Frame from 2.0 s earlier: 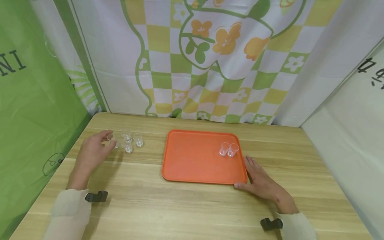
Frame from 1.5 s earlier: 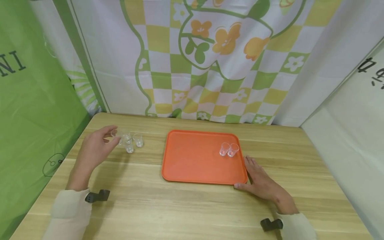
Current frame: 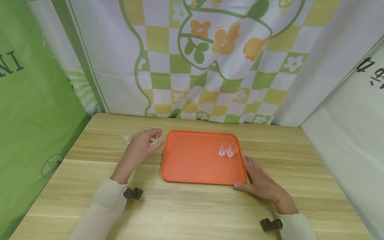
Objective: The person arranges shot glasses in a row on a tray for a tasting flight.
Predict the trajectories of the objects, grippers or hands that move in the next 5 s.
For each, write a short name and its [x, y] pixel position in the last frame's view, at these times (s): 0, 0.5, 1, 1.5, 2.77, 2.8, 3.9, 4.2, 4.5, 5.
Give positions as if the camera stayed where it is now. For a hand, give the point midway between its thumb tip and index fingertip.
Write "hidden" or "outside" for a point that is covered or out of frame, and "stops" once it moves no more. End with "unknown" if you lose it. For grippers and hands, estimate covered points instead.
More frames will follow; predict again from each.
clear shot glass: [161, 139] [179, 141] [191, 143] [201, 145] [214, 148] stops
left hand: [167, 136] [185, 139] [197, 142] [207, 145] [219, 146] [219, 146] [221, 145] [220, 145] [219, 144] [211, 144]

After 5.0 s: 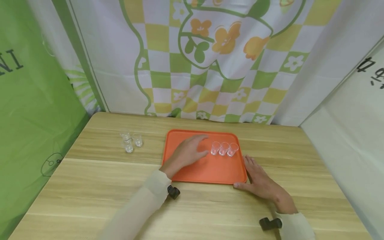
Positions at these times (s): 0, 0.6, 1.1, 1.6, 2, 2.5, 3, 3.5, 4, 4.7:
left hand: [211, 143] [194, 145] [176, 142] [156, 140] [146, 139] [137, 138] [133, 139] stops

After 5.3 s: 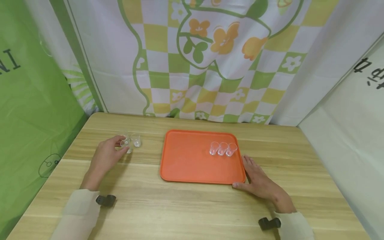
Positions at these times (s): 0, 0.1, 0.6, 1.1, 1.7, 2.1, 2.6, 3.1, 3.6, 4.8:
clear shot glass: [127, 146] [127, 146] [128, 145] [131, 143] [139, 143] [147, 143] [155, 144] [160, 144] [167, 145] [185, 145]
left hand: [131, 142] [131, 142] [132, 140] [135, 139] [145, 139] [153, 139] [162, 142] [166, 141] [172, 142] [191, 143]

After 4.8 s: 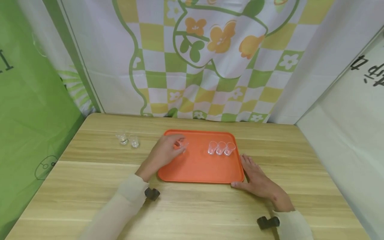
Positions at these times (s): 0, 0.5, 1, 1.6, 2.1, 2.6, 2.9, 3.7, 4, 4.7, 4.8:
clear shot glass: [183, 145] [193, 146] [202, 146] stops
left hand: [189, 143] [199, 143] [207, 143] [209, 144] [209, 144] [209, 144] [209, 144] [204, 144] [199, 144] [185, 145] [182, 145]

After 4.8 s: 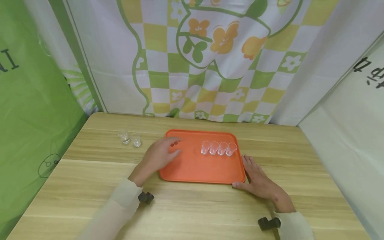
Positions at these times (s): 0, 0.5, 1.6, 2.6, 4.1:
left hand: [184, 145] [172, 143] [149, 137] [133, 132] [129, 132]

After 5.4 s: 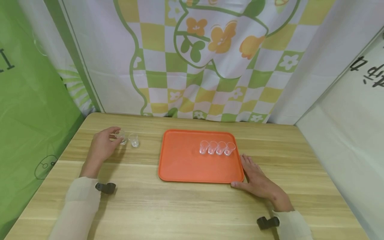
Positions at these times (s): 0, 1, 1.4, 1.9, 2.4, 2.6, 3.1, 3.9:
clear shot glass: [121, 138] [119, 130] [123, 129] [138, 132] [152, 136] [157, 138] [172, 139] [189, 144]
left hand: [125, 133] [124, 124] [130, 124] [143, 127] [159, 132] [164, 134] [177, 137] [196, 141]

